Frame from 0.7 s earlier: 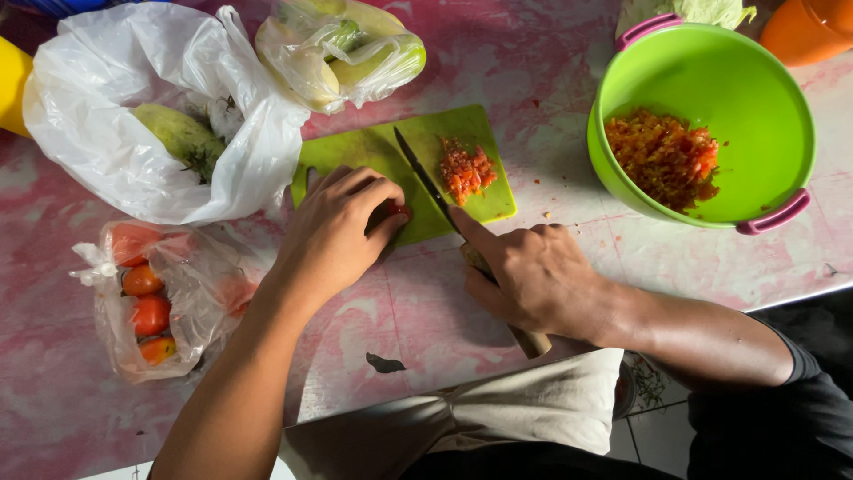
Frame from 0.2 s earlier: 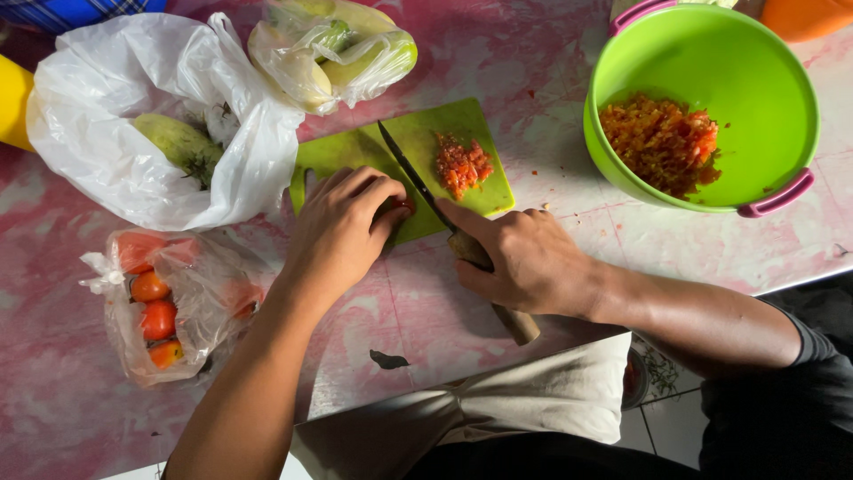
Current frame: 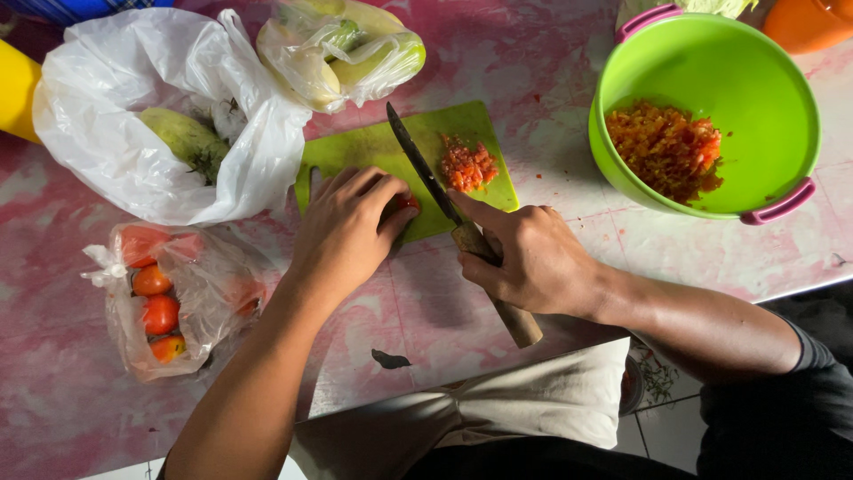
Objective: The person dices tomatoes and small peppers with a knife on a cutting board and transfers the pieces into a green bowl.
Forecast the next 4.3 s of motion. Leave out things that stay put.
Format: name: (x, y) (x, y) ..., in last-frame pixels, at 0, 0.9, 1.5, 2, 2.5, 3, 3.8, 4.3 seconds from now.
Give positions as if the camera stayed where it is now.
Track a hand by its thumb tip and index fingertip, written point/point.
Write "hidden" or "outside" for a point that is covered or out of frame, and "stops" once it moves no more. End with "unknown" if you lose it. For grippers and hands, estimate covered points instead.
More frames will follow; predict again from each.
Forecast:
wooden-handled knife: (461, 227) (450, 251) (441, 247) (438, 239) (445, 231) (442, 238) (447, 241) (456, 236)
small red tomato piece: (408, 204) (407, 207) (407, 208) (403, 204) (382, 198) (383, 198) (405, 209) hidden
left hand: (411, 214)/(400, 198) (405, 215)/(400, 200) (405, 221)/(401, 204) (401, 220)/(396, 194) (388, 221)/(385, 188) (394, 217)/(387, 188) (397, 222)/(402, 209) (402, 218)/(407, 203)
right hand: (469, 263)/(454, 187) (460, 293)/(439, 222) (446, 289)/(437, 216) (441, 281)/(428, 205) (453, 276)/(440, 194) (451, 283)/(434, 204) (455, 280)/(436, 210) (465, 271)/(447, 211)

